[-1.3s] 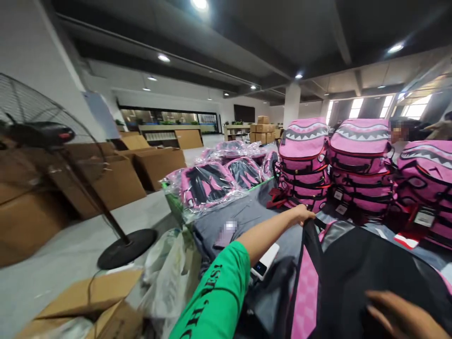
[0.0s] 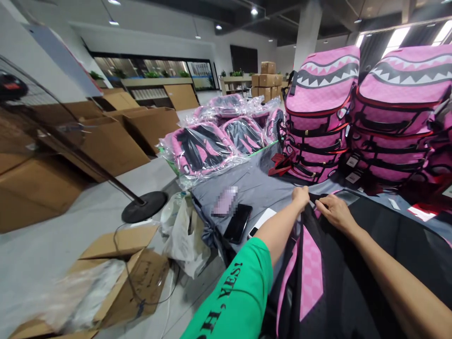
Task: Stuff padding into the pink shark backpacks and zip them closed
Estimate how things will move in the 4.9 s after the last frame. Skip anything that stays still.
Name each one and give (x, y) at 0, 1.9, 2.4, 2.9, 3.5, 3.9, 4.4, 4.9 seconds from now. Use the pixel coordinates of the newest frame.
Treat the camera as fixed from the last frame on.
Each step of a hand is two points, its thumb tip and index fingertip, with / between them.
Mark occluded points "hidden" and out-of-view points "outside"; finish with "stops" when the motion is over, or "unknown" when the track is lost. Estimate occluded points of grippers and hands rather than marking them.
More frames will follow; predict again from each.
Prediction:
pink shark backpack with black back panel: (357, 278) (360, 297) (366, 297) outside (362, 317) (345, 289) (343, 318) (341, 302)
left hand: (309, 185)/(307, 190) (449, 273)/outside (442, 274)/outside outside outside unknown
right hand: (315, 200)/(326, 212) outside outside outside (384, 231)/(403, 223) (376, 231)/(387, 214) (381, 266)/(379, 248) (365, 231)/(370, 227)

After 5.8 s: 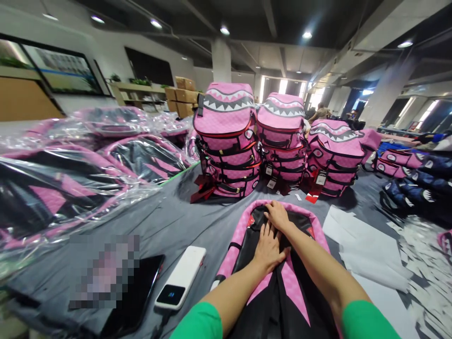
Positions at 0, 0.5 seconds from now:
pink shark backpack with black back panel: (279, 281) (279, 255)
left hand: (291, 247)/(283, 226) (291, 251)/(283, 236)

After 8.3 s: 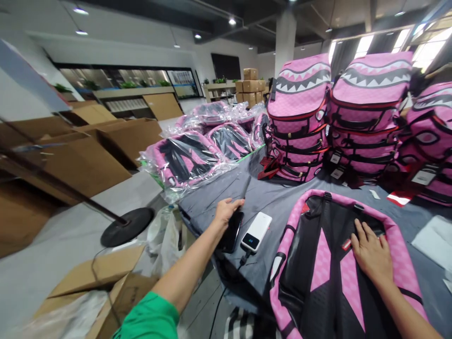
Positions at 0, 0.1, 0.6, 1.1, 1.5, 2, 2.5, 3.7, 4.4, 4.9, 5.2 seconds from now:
smartphone with lit pink screen: (239, 198) (263, 198) (275, 218) (264, 235) stops
left hand: (249, 199)/(243, 198) (262, 204)/(253, 200) (280, 232)/(266, 221) (265, 250)/(251, 231) (261, 250)/(252, 235) (266, 243)/(255, 221) (259, 246)/(253, 227) (249, 244)/(251, 244) (245, 245)/(246, 245) (247, 245)/(248, 244) (252, 263)/(258, 257)

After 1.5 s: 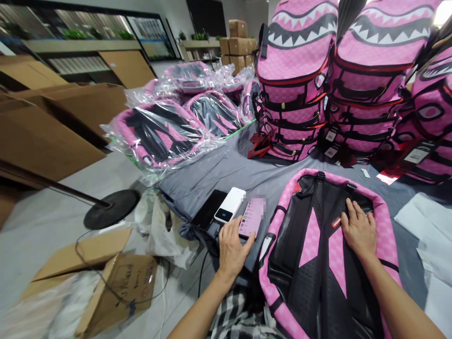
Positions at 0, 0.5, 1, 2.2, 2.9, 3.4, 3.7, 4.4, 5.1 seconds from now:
left hand: (251, 231)/(242, 216) (256, 224)/(244, 203) (249, 227)/(242, 209) (238, 226)/(241, 226) (234, 227)/(236, 226) (236, 227)/(238, 226) (241, 245)/(248, 239) (239, 216)/(245, 209) (259, 213)/(259, 201)

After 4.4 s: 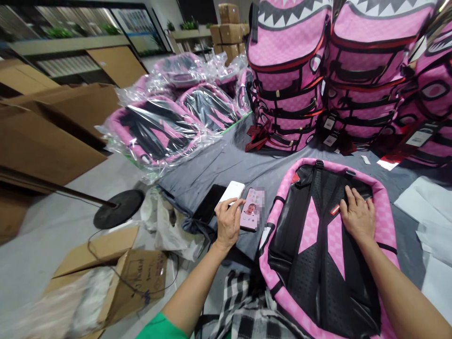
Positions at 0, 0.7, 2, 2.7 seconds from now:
left hand: (237, 208)/(244, 201) (258, 204)/(257, 193) (257, 205)/(255, 191) (254, 201)/(250, 187)

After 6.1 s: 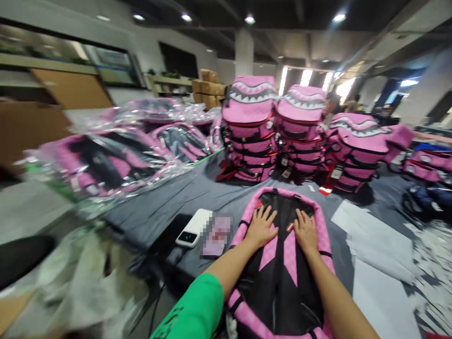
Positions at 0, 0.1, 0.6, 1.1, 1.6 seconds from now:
pink shark backpack with black back panel: (281, 256) (286, 254) (288, 255) (289, 249) (292, 255)
left hand: (278, 229)/(277, 212) (279, 228)/(277, 211) (282, 227)/(274, 211) (300, 241)/(299, 223) (295, 230)/(294, 217)

